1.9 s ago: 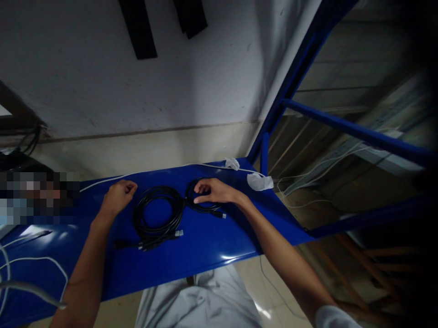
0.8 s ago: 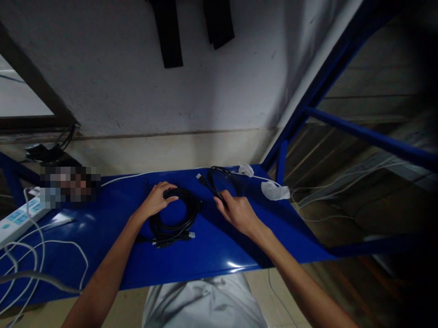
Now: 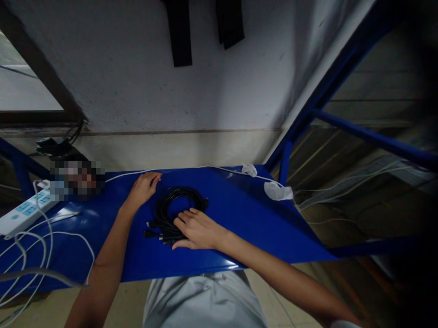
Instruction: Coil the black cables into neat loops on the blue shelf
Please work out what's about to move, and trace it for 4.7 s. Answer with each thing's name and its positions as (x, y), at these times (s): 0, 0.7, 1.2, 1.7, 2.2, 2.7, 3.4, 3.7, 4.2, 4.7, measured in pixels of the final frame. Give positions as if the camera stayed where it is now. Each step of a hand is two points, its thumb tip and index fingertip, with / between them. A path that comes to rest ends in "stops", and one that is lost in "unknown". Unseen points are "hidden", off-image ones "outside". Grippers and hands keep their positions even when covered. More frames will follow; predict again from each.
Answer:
single coiled black cable: (179, 209) (210, 198) stops
stack of coiled black cables: (180, 216) (210, 203) stops
left hand: (160, 177)/(164, 176) (164, 180)/(166, 178) (169, 186)/(169, 184) (163, 184)/(168, 185) (170, 185)/(173, 186) stops
right hand: (171, 253)/(179, 226) (209, 231)/(214, 214) (232, 160)/(232, 174) (237, 163)/(236, 175) (240, 161)/(238, 174) stops

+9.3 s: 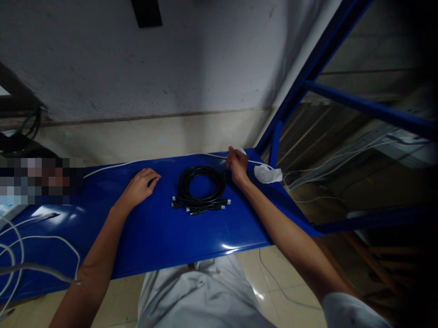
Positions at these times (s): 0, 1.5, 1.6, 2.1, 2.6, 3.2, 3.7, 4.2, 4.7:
single coiled black cable: (201, 186) (210, 174) (209, 175) (212, 171) (223, 154) (160, 198) (166, 201) (172, 207) (172, 207)
stack of coiled black cables: (201, 190) (213, 178) (212, 179) (216, 174) stops
left hand: (159, 178)/(162, 179) (140, 173)/(142, 169) (139, 174)/(141, 169) (142, 170)/(142, 167) (144, 170)/(147, 165) (140, 162)/(145, 162) (168, 180)/(168, 176) (167, 175)/(169, 172) (133, 169)/(128, 168)
right hand: (231, 145)/(230, 159) (206, 191)/(211, 188) (206, 191)/(212, 188) (213, 184)/(217, 184) (222, 167)/(230, 169) (155, 219)/(166, 207) (178, 184)/(183, 181) (185, 174)/(189, 174) (184, 172)/(188, 174)

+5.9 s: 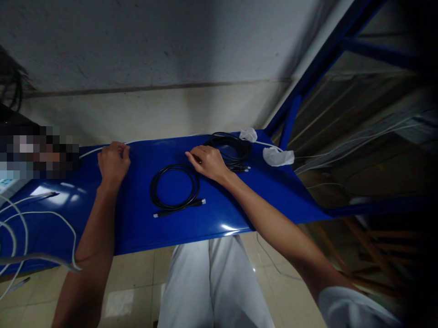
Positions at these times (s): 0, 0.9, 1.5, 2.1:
small black twist tie: hidden (166, 150) (180, 159) (179, 158)
left hand: (128, 149)/(128, 149) (165, 151)/(164, 149) (183, 164)/(180, 158) (182, 163)/(180, 154)
right hand: (187, 154)/(192, 160) (183, 154)/(182, 155) (178, 160)/(182, 158) (178, 160)/(181, 160)

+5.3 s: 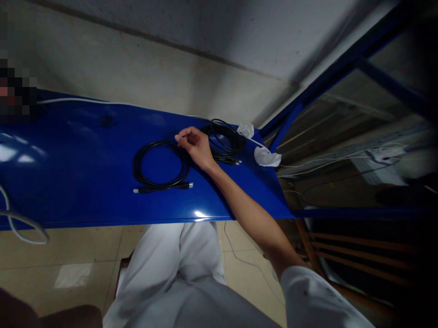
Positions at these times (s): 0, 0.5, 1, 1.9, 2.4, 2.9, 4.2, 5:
single coiled black cable: (162, 166) (162, 166) (162, 166) (156, 123) (158, 122) (164, 125) (160, 128) (159, 129)
small black twist tie: (177, 138) (178, 134) (178, 131) (181, 126) (167, 138) (171, 136) stops
right hand: (174, 134)/(180, 137) (176, 130)/(182, 134) (182, 125)/(187, 131) (187, 124)/(189, 128) (168, 140)/(172, 140) (171, 137)/(175, 138) (172, 135)/(176, 137) (170, 139)/(171, 138)

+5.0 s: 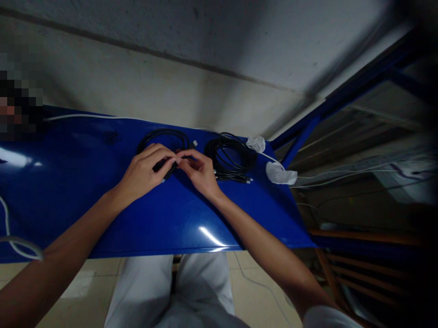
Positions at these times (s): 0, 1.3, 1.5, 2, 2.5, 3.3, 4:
single coiled black cable: (164, 149) (163, 152) (163, 152) (163, 152) (164, 152) (163, 152) (159, 159)
small black twist tie: (177, 158) (174, 160) (174, 160) (175, 158) (175, 157) (174, 159) (166, 163)
left hand: (174, 160)/(177, 160) (176, 163)/(180, 160) (175, 161)/(178, 159) (173, 158)/(177, 156) (175, 159)/(174, 152) (176, 160)/(174, 155) (170, 166)/(164, 169)
right hand: (175, 160)/(176, 158) (173, 162)/(176, 157) (173, 162)/(176, 157) (173, 163)/(175, 157) (175, 160)/(179, 156) (172, 163)/(173, 157) (165, 174)/(173, 152)

